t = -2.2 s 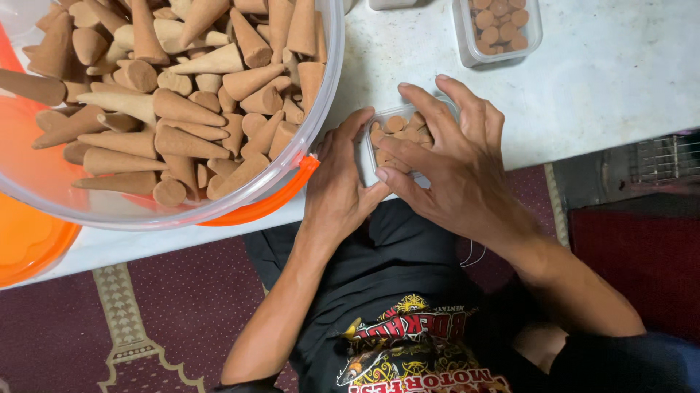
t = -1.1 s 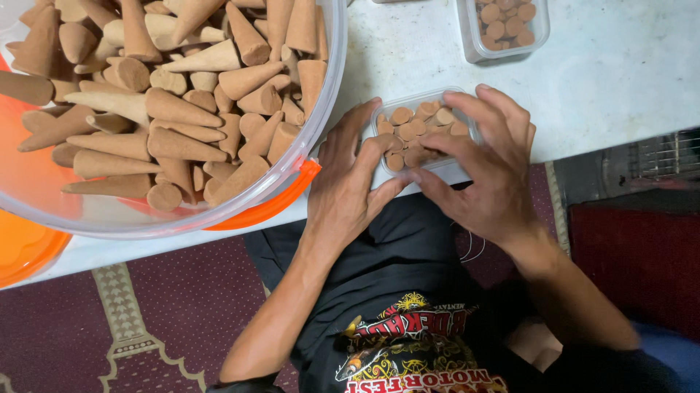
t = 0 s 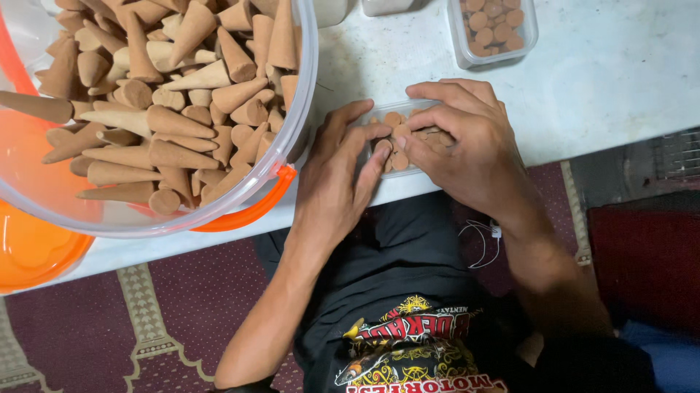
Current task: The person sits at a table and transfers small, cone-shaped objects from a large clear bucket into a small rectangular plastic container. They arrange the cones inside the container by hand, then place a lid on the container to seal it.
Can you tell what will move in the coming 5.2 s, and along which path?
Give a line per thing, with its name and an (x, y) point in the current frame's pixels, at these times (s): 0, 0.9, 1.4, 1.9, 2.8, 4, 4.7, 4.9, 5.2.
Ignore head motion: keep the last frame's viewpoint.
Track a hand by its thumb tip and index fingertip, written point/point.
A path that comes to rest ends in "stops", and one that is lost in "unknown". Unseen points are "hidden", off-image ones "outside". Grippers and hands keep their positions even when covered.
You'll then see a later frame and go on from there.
small clear rectangular container of cones: (409, 140) (417, 154) (406, 167) (401, 167) (403, 165) (409, 161) stops
small brown cone: hidden (438, 152) (428, 159) hidden hidden (436, 128) (435, 144) (440, 126) (434, 131)
left hand: (384, 149)/(385, 136) (387, 147)/(371, 149) (389, 157)/(379, 158) (371, 160)/(377, 149) (371, 156)/(377, 150) (379, 159)/(386, 133) (416, 200)/(399, 156) (416, 204)/(397, 155) (420, 185)/(415, 141)
right hand: (406, 133)/(404, 134) (443, 154)/(443, 147) (438, 171)/(441, 155) (406, 141)/(391, 134) (393, 146)/(404, 143) (425, 140)/(430, 113) (434, 155)/(429, 135) (441, 130)/(444, 116) (434, 131)/(438, 125)

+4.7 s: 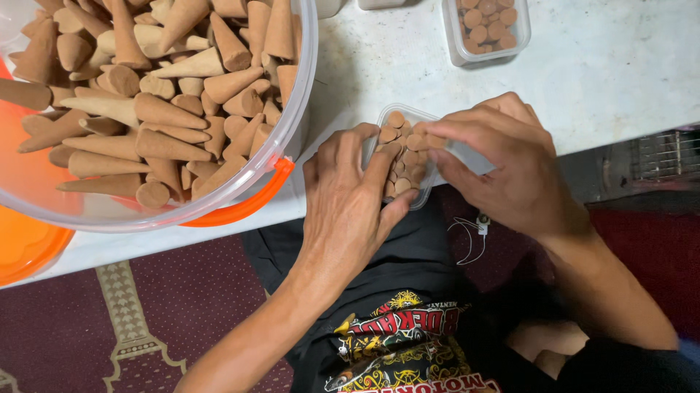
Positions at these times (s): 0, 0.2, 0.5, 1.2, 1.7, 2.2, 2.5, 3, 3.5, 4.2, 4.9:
small clear rectangular container of cones: (401, 157) (405, 161) (403, 158) (408, 159) (415, 154) stops
small brown cone: (431, 140) (436, 123) (430, 127) (432, 131) (446, 138) (441, 142) (442, 139) (430, 155) (440, 141) (442, 141) (438, 149)
left hand: (410, 197)/(394, 151) (410, 200)/(391, 151) (414, 181)/(411, 137) (419, 173)/(406, 147) (416, 140)/(416, 126) (406, 151)/(422, 120) (418, 135)/(417, 133) (416, 134)/(413, 141) (410, 157)/(419, 154) (421, 145)/(407, 157) (413, 153)/(407, 153)
right hand: (430, 151)/(425, 131) (437, 126)/(440, 112) (429, 127)/(434, 121) (434, 131)/(440, 128) (452, 147)/(454, 138) (451, 145)/(451, 140) (450, 145)/(455, 137) (438, 164)/(436, 157) (448, 147)/(447, 142) (450, 150)/(449, 146) (447, 156)/(442, 149)

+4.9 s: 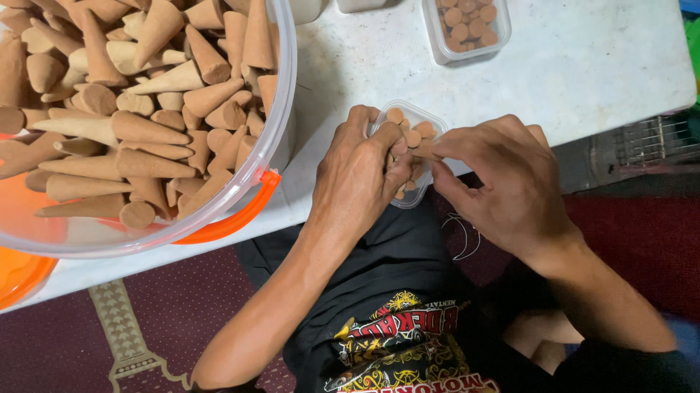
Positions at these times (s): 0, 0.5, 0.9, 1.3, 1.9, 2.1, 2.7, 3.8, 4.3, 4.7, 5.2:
small clear rectangular container of cones: (406, 154) (406, 155) (405, 155) (404, 155) (394, 153) (394, 153) (395, 154) (382, 138) stops
left hand: (401, 155)/(395, 156) (399, 162)/(395, 148) (399, 160)/(400, 141) (388, 153)/(398, 110) (359, 155)/(375, 106) (353, 147)/(354, 118) (355, 139)/(367, 124) (359, 266)/(346, 193) outside outside outside
right hand: (434, 157)/(428, 150) (425, 160)/(417, 156) (425, 154)/(409, 160) (417, 157)/(413, 137) (410, 161)/(405, 134) (420, 135)/(414, 102) (408, 140)/(400, 108) (368, 109)/(352, 85) (47, 128)/(35, 98) (84, 119)/(65, 115) (158, 74)/(159, 52)

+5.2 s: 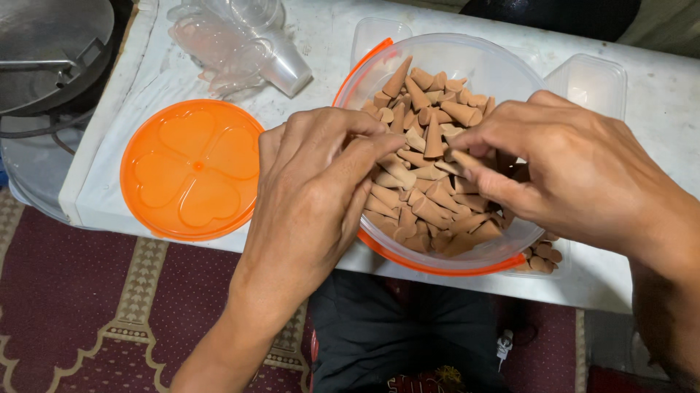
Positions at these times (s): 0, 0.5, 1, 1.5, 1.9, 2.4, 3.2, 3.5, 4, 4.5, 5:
slim brown cone: hidden hidden hidden hidden (450, 116) (562, 178) (548, 259) (535, 258) (526, 256) (524, 260) hidden
left hand: (377, 168)/(404, 137) (352, 161)/(386, 135) (387, 167)/(433, 138) (401, 147)/(461, 107) (394, 125)/(429, 75) (531, 194)/(572, 163) (524, 282)/(536, 250) (529, 275)/(528, 235) (535, 274)/(535, 253) (516, 276)/(523, 246) (528, 275)/(525, 247)
right hand: (471, 169)/(460, 152) (416, 165)/(428, 157) (412, 159)/(425, 153) (499, 117)/(488, 110) (470, 122)/(435, 101) (574, 176)/(542, 168) (547, 270)/(546, 255) (537, 267)/(533, 258) (535, 267)/(523, 244) (526, 269)/(527, 251) (530, 268)/(528, 259)

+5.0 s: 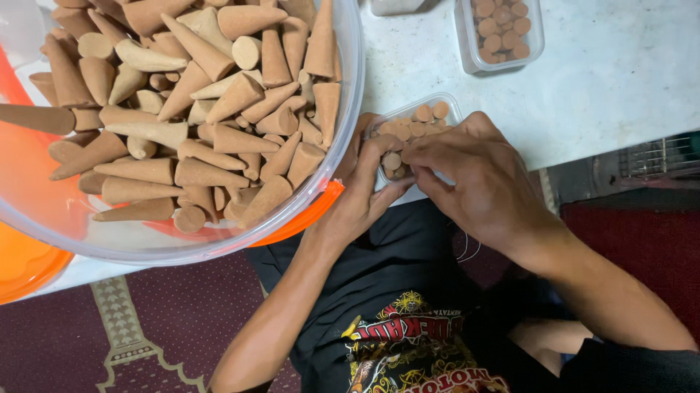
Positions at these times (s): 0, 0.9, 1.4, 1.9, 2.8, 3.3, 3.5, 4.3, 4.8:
small clear rectangular container of cones: (417, 138) (413, 136) (420, 135) (419, 146) (410, 149) (409, 161) stops
left hand: (412, 175)/(396, 143) (410, 186)/(399, 150) (403, 146)/(379, 103) (398, 147)/(381, 102) (385, 167)/(378, 168) (374, 166)/(371, 180) (398, 185)/(393, 166) (387, 174)/(389, 176) (383, 174)/(389, 174)
right hand: (412, 166)/(405, 156) (430, 144)/(425, 137) (438, 137)/(444, 96) (441, 145)/(447, 93) (408, 167)/(401, 165) (404, 172)/(403, 166) (440, 151)/(436, 133) (430, 174)/(421, 178) (404, 184)/(440, 175)

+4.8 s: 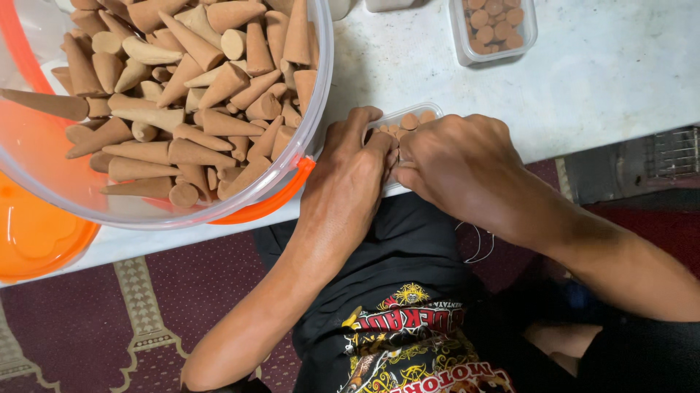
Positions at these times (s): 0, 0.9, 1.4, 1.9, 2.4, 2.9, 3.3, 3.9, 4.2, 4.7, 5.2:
small clear rectangular container of cones: (405, 147) (414, 156) (416, 148) (411, 145) (413, 140) (435, 143) (459, 139) (455, 141) (444, 164) (427, 151) (426, 145)
left hand: (376, 163)/(382, 163) (394, 175)/(403, 180) (412, 172)/(393, 138) (410, 178)/(388, 129) (412, 176)/(389, 124) (440, 199)/(393, 90) (437, 125)/(447, 102) (426, 117)/(438, 105) (441, 136)/(432, 131) (418, 123)/(419, 92) (429, 130)/(417, 97)
right hand: (401, 175)/(435, 165) (415, 188)/(418, 194) (442, 148)/(439, 113) (409, 165)/(408, 157) (431, 138)/(426, 115) (471, 110)/(461, 96) (497, 100)/(479, 90) (479, 103)/(468, 88) (463, 111)/(446, 100) (457, 123)/(453, 92) (444, 133)/(443, 94)

